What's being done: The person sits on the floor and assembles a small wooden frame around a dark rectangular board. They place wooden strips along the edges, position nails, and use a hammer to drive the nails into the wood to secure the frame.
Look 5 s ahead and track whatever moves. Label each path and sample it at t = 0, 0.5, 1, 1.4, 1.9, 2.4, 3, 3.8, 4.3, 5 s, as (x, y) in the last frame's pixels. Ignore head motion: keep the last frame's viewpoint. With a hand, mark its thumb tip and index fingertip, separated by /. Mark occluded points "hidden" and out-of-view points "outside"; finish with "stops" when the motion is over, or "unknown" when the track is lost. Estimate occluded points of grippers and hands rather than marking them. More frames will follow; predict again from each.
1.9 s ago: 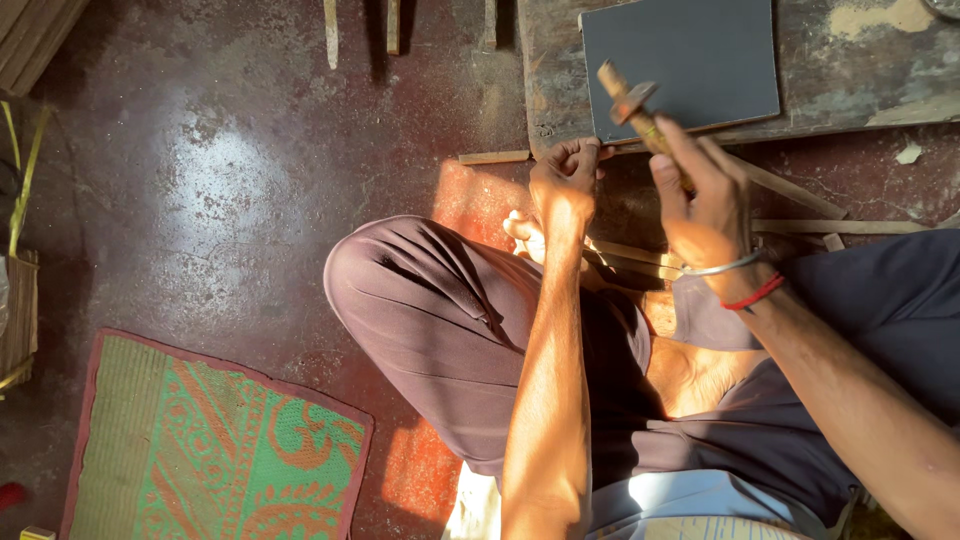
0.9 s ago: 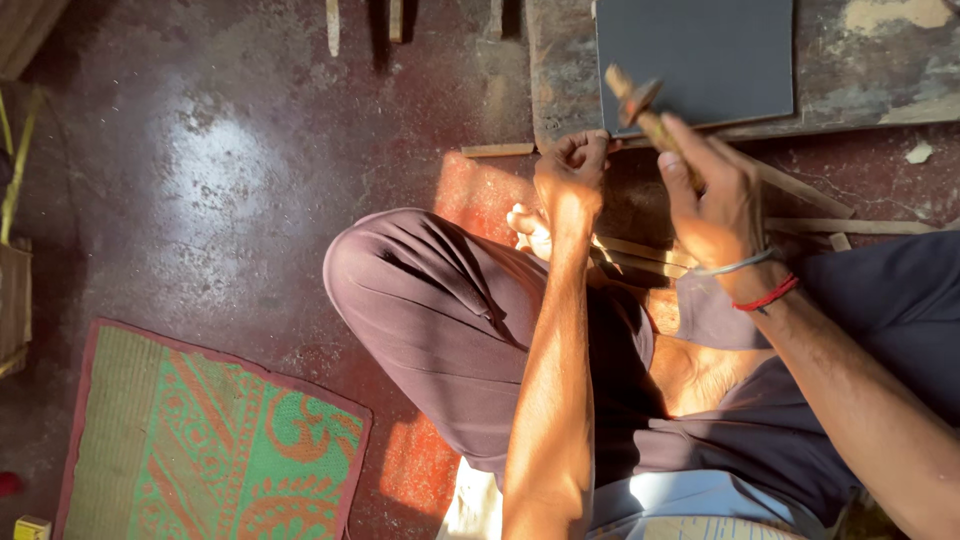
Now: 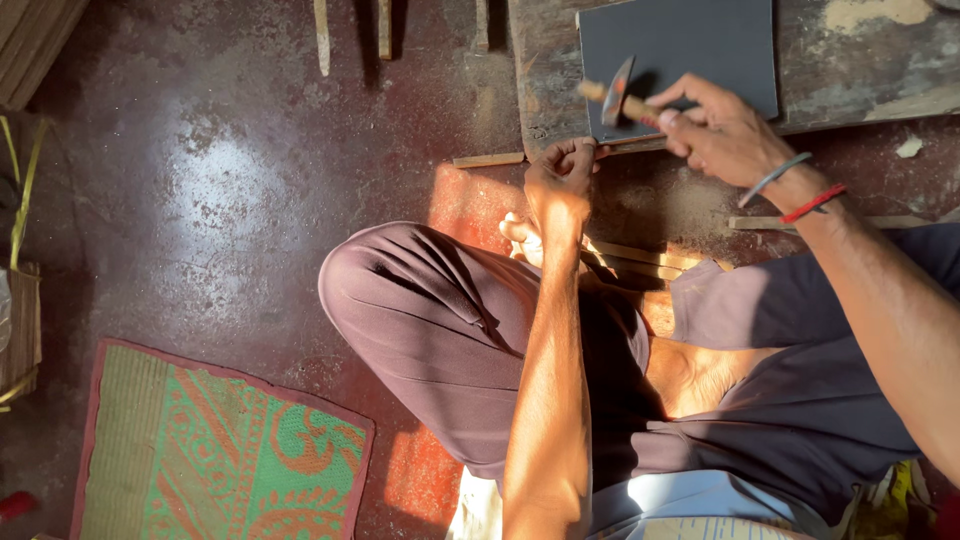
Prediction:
small hammer with colorfully taped wooden handle: (645, 112) (644, 123) (637, 137) (655, 129) (652, 119) (641, 130) (659, 108) (648, 122) (649, 111) (640, 124)
dark rectangular board with wooden frame: (678, 63) (677, 69) (673, 65) (677, 65) (674, 64) (674, 64) (668, 67) (684, 73) (684, 75) (696, 93)
right hand: (664, 122)/(651, 117) (663, 131)/(650, 117) (645, 156)/(639, 119) (655, 147)/(652, 110) (655, 145)/(652, 109) (647, 144)/(644, 111) (667, 120)/(655, 96) (665, 124)/(649, 110) (660, 123)/(647, 108) (659, 129)/(644, 111)

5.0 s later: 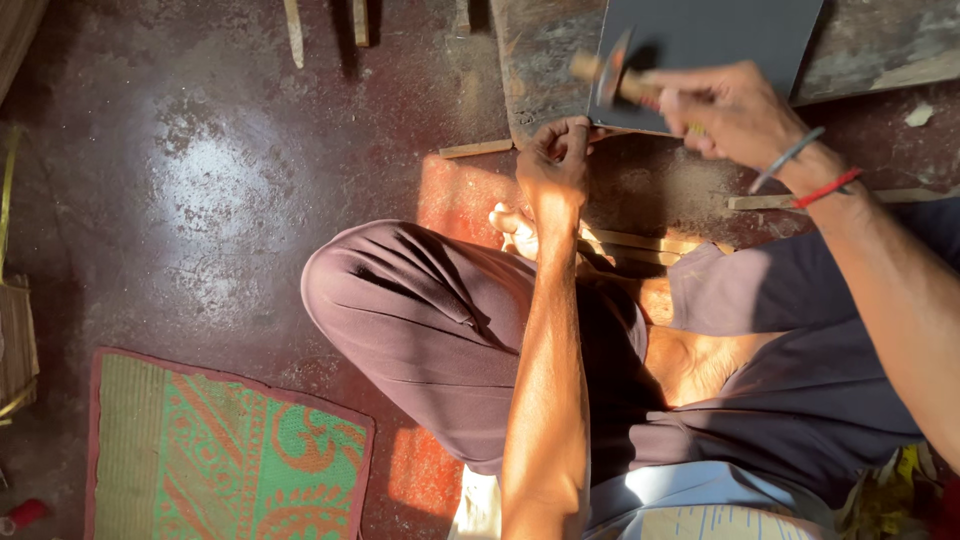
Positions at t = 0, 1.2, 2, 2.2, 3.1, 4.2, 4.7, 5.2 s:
small hammer with colorfully taped wooden handle: (645, 90) (738, 64) (837, 87) (924, 34) (889, 58) stops
dark rectangular board with wooden frame: (705, 56) (738, 48) (735, 66) (727, 59) (690, 28) (701, 33) outside (704, 13)
left hand: (582, 119)/(586, 121) (605, 106)/(603, 95) (707, 165)/(735, 115) (692, 144)/(730, 103) (602, 70)/(581, 81) (604, 105)/(605, 110) (601, 59)/(594, 34) (616, 83)/(616, 46)
right hand: (664, 100)/(647, 79) (725, 96)/(762, 38) (898, 90)/(921, 81) outside outside (822, 85)/(822, 79) (826, 8)/(817, 10) (697, 28)/(688, 17)

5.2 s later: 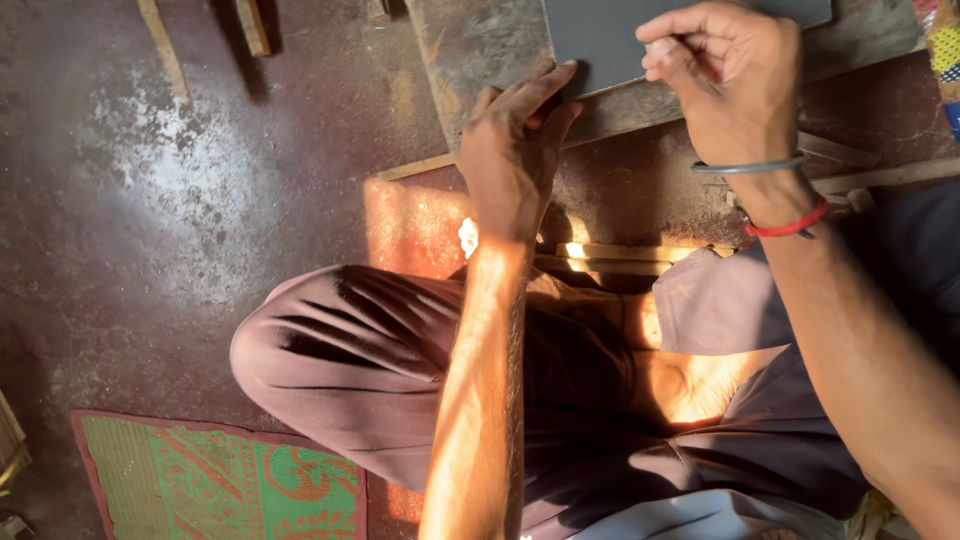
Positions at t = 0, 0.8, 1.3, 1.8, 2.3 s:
small metal nail: (646, 50) (576, 80) (568, 82) (570, 80) (573, 89)
right hand: (665, 38)/(653, 27) (591, 78)/(589, 70) (577, 80)/(579, 73) (582, 76)/(581, 71) (583, 89)/(582, 58)

